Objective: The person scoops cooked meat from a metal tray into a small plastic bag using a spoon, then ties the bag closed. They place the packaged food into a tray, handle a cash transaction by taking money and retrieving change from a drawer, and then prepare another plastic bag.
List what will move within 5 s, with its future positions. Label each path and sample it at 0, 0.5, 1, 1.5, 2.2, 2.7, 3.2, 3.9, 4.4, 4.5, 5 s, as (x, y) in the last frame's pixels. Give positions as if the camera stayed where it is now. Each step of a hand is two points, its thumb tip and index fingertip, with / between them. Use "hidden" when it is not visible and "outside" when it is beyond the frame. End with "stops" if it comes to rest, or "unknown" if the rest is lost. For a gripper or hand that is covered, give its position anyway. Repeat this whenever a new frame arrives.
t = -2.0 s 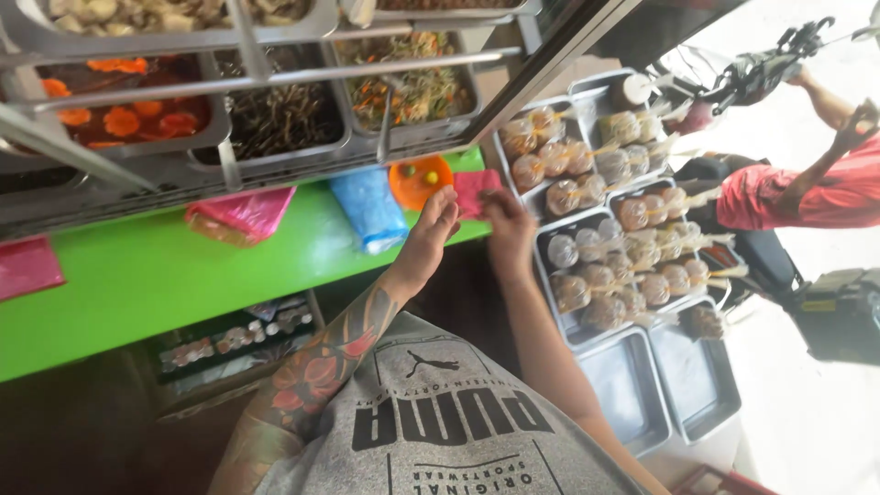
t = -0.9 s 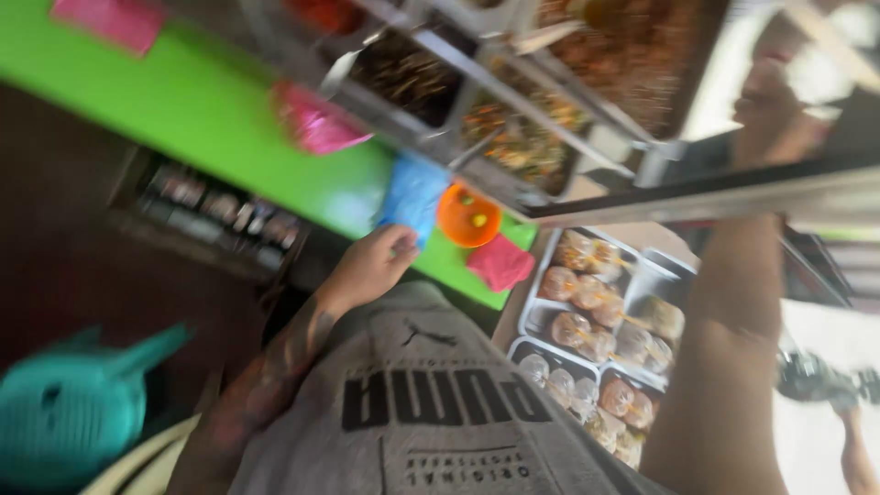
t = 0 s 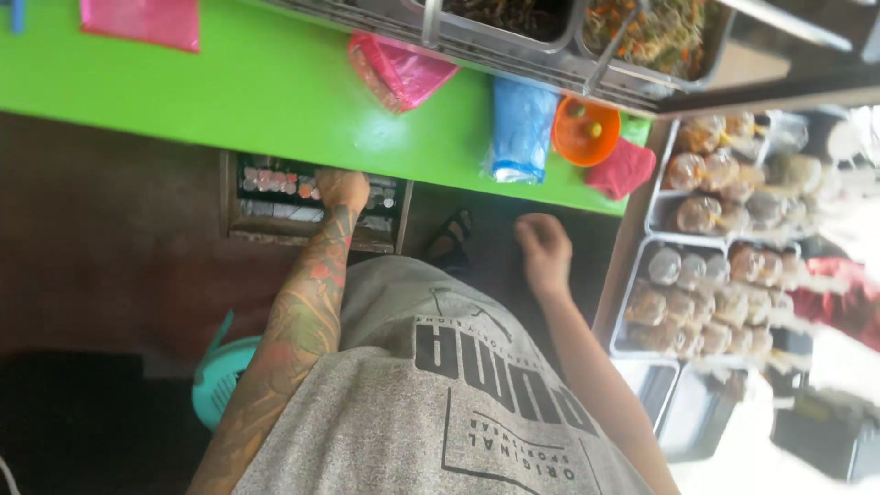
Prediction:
purple 100-peso banknote: hidden (366, 198) (385, 218) (421, 262) (403, 270) (386, 246) (376, 203) (362, 192) (368, 189) (370, 189) (376, 187)
left hand: (377, 166)/(367, 164) (351, 196)/(352, 192) (377, 217)/(376, 225) (355, 208)/(345, 201) (378, 174)/(377, 176) (360, 182)/(361, 186) (370, 183)/(365, 192) (371, 157)/(354, 168) (372, 153)/(362, 157) (371, 157)/(362, 157) (358, 208)/(356, 206)
right hand: (521, 226)/(523, 221) (382, 226)/(397, 209) (381, 230)/(390, 231) (418, 255)/(417, 245) (412, 256)/(420, 250) (397, 232)/(402, 228) (386, 230)/(400, 221) (360, 201)/(366, 185) (357, 194)/(363, 181) (357, 191)/(359, 183) (353, 234)/(361, 204)

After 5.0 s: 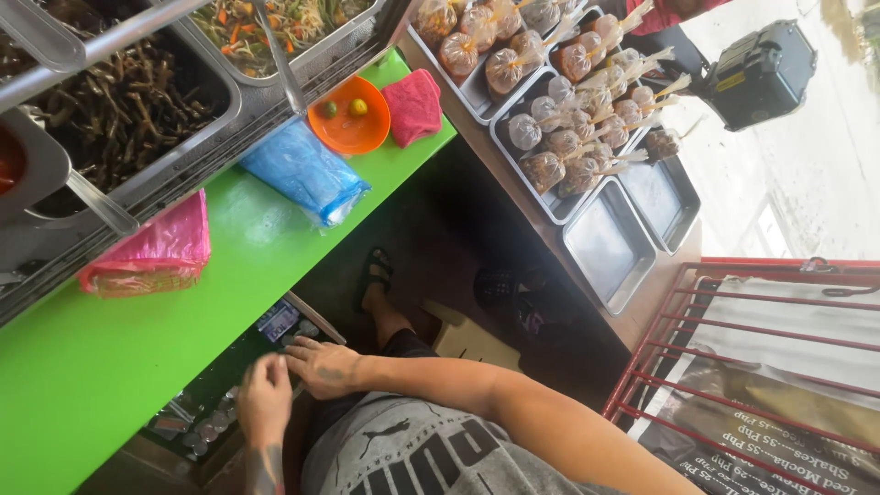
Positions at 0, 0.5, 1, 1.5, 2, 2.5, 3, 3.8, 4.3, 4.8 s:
wooden cash drawer: (227, 399) (239, 390) (232, 372) stops
tied bag of yellowish meat: (435, 18) (435, 18) (435, 18) (435, 18) (435, 18) (435, 18) (435, 18) (435, 18) (442, 17) outside
tied bag of orange stew: (458, 54) (458, 54) (458, 54) (458, 54) (458, 54) (468, 57) (466, 57) (482, 49) (466, 63) (466, 63)
left hand: (280, 362)/(278, 360) (269, 410)/(280, 402) (245, 389)/(241, 373) (445, 227)/(439, 208) (490, 88)/(485, 57) (490, 64)/(472, 27) (488, 64)/(477, 23) (516, 48)/(484, 23) (452, 32)/outside (466, 4)/outside
right hand: (299, 383)/(279, 355) (421, 309)/(417, 304) (459, 297)/(454, 295) (532, 212)/(522, 205) (595, 101)/(590, 89) (529, 7)/(528, 8) outside (519, 5)/outside outside outside

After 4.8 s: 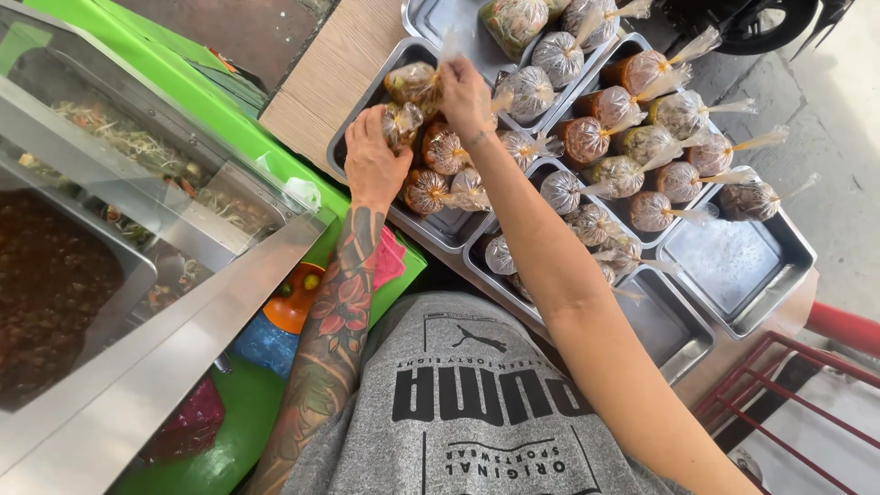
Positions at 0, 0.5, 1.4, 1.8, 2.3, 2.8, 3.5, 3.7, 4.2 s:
pink cloth: (386, 257) (386, 257) (386, 257) (386, 257) (386, 257) (362, 257) stops
pink pack of plastic bags: (186, 422) (186, 422) (186, 422) (186, 422) (186, 422) (186, 422) (186, 422) (182, 429) (186, 402)
left hand: (401, 145)/(380, 108) (411, 139)/(372, 100) (462, 246)/(456, 233) (478, 229)/(459, 187) (481, 229)/(460, 201) (384, 264)/(378, 259) outside (182, 479)/(178, 470) (195, 444)/(200, 439)
right hand: (441, 66)/(435, 75) (469, 70)/(470, 46) (498, 181)/(489, 182) (497, 176)/(492, 177) (516, 198)/(535, 172) (432, 314)/(426, 304) (307, 437)/(304, 427) (205, 468)/(209, 440) (199, 447)/(184, 433)

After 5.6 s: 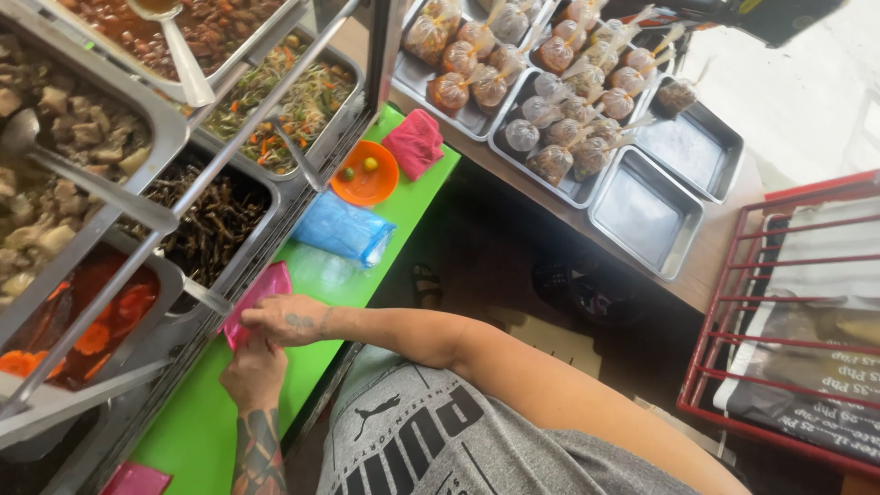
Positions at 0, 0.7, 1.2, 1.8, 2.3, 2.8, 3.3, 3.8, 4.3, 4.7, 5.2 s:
pink pack of plastic bags: (257, 302) (255, 300) (261, 337) (264, 326) stops
empty clear plastic bag: hidden hidden (283, 344) (261, 341) (294, 344) (377, 266) (437, 204) (400, 236) (387, 253) (382, 284) (392, 298)
left hand: (266, 330)/(259, 337) (255, 322)/(251, 335) (266, 339)/(264, 346) (161, 403)/(183, 388) (210, 365)/(216, 368) (295, 315)/(303, 316) (321, 281)/(321, 286) (419, 268)/(405, 267) (379, 298)/(388, 293) (360, 309)/(371, 309) (354, 299)/(377, 311)
right hand: (259, 335)/(248, 328) (258, 339)/(249, 328) (256, 334)/(244, 323) (268, 308)/(259, 300) (348, 329)/(333, 305) (414, 215)/(416, 236) (440, 193)/(431, 194) (402, 288)/(407, 275) (418, 258)/(416, 264) (404, 290)/(403, 299) (401, 304)/(409, 313)

